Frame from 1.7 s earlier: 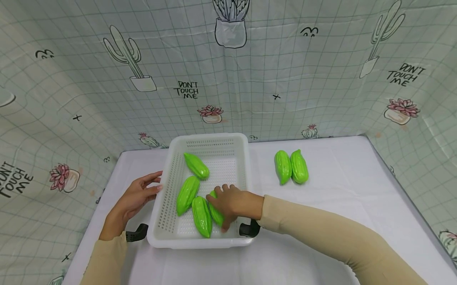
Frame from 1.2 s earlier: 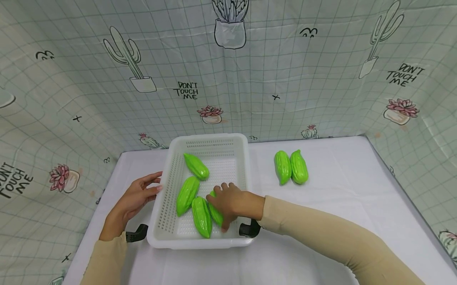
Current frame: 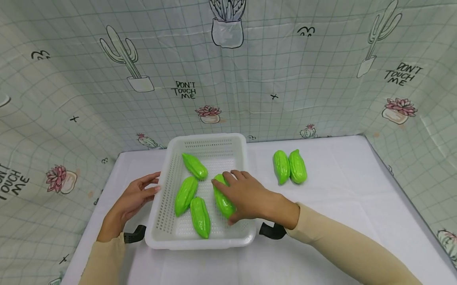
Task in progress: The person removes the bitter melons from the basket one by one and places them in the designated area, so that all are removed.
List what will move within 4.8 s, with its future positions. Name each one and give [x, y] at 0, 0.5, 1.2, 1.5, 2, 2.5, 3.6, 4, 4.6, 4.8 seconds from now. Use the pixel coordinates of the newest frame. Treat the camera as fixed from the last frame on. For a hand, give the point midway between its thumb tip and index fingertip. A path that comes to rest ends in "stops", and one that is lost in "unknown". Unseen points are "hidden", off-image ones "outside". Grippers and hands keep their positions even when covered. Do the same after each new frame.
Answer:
green bitter melon: [224, 196] [235, 187] [263, 176] [276, 174] [293, 175] [310, 176] [318, 170] [317, 169] [315, 167] [314, 167]
right hand: [222, 202] [233, 192] [260, 181] [272, 178] [289, 180] [304, 179] [314, 173] [313, 171] stops

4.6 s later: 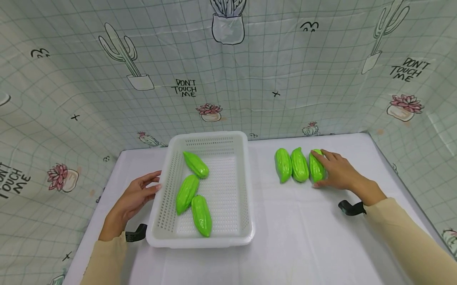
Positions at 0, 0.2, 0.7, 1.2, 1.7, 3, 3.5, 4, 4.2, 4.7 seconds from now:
right hand: [313, 169] [312, 169] [312, 167] [312, 166] [316, 164] [285, 174] [267, 178] [250, 182] [244, 183] [230, 185]

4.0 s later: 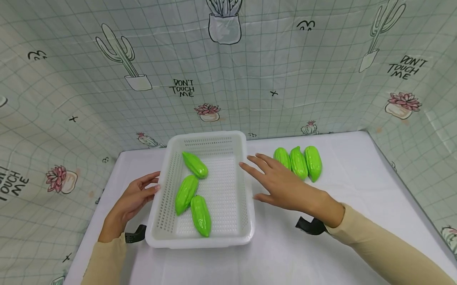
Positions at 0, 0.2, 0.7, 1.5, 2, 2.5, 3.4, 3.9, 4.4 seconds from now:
right hand: [249, 181] [243, 182] [228, 184] [212, 188] [207, 190] [201, 192] [199, 214] [200, 217] [202, 217]

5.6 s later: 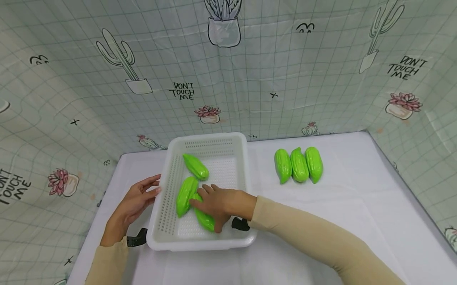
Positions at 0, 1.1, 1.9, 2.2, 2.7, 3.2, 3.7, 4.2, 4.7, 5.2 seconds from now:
green bitter melon: [205, 213] [215, 198] [238, 187] [251, 185] [269, 184] [280, 189] [286, 194] [288, 199] stops
right hand: [204, 215] [217, 201] [242, 193] [254, 188] [272, 185] [282, 189] [287, 195] [289, 200] stops

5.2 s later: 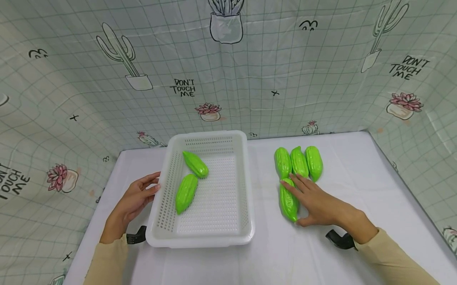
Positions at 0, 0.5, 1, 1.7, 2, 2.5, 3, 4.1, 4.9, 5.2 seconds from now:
green bitter melon: [288, 199] [288, 199] [290, 184] stops
right hand: [290, 200] [289, 201] [290, 200] [292, 196] [290, 191] [279, 185] [264, 179] [223, 173] [205, 171] [200, 170]

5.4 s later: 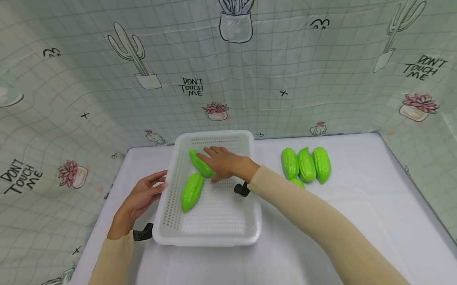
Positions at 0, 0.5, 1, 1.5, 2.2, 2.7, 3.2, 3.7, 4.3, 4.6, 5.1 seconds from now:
green bitter melon: [201, 164] [201, 164] [200, 163] [202, 165] [207, 170] [209, 170] [211, 171] [215, 169] [234, 165] [247, 164] [267, 165]
right hand: [206, 168] [204, 167] [202, 168] [204, 169] [209, 174] [210, 174] [212, 175] [218, 173] [236, 171] [248, 170] [269, 170]

